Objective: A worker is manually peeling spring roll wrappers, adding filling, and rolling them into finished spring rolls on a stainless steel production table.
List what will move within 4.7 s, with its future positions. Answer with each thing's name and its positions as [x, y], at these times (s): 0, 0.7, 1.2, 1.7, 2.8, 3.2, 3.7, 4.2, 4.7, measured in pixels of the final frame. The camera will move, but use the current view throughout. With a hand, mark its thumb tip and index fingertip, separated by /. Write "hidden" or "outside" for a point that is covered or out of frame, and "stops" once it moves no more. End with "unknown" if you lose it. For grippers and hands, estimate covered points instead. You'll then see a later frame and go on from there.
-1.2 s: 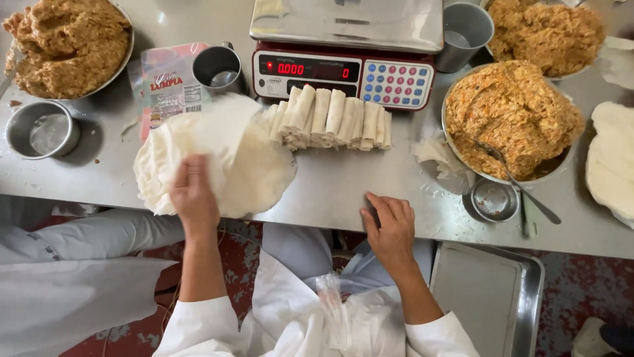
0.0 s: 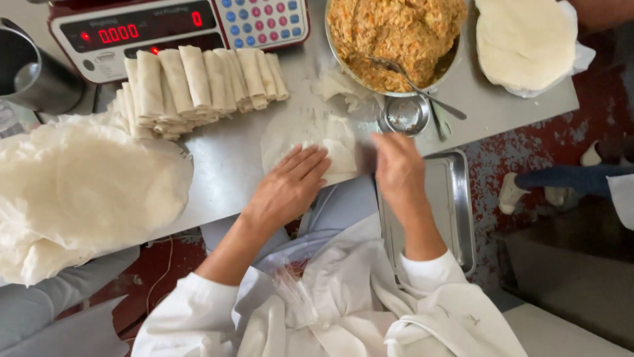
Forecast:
thin spring roll wrapper: [307, 144] [308, 147] [308, 147] [308, 147] [308, 147] [308, 147] [307, 148] [307, 157] [307, 157]
metal spoon: [418, 90] [416, 89] [403, 80] [365, 147] [420, 96] stops
small portion of orange filling: hidden hidden hidden [330, 138] [314, 165] [308, 164] [312, 165] hidden hidden
left hand: [323, 183]/[331, 163] [332, 214]/[354, 167] [339, 210]/[344, 154] [315, 170]/[292, 120] [290, 169]/[285, 149] [295, 170]/[292, 155] [286, 169]/[263, 142] [326, 184]/[320, 167] [340, 198]/[320, 157]
right hand: [378, 145]/[371, 137] [382, 109]/[379, 100] [419, 99]/[406, 88] [381, 155]/[367, 146] [368, 137]/[361, 134] [322, 161]/[325, 159] [346, 164]/[359, 147] [350, 158]/[354, 133] [304, 158]/[297, 120]

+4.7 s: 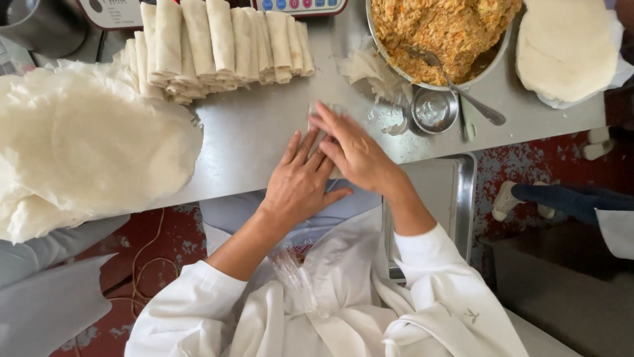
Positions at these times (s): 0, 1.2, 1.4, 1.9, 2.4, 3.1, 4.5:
thin spring roll wrapper: [328, 142] [330, 141] [331, 142] [332, 139] [336, 132] [330, 112] hidden
left hand: [354, 188]/[339, 142] [338, 176]/[338, 154] [333, 157]/[332, 152] [334, 150]/[329, 141] [327, 137]/[332, 119] [324, 123]/[322, 102] [172, 165]/[169, 156]
right hand: [322, 142]/[321, 100] [336, 170]/[337, 169] [341, 151]/[341, 152] [335, 148]/[336, 136] [339, 121]/[338, 119] [334, 126]/[338, 103] outside

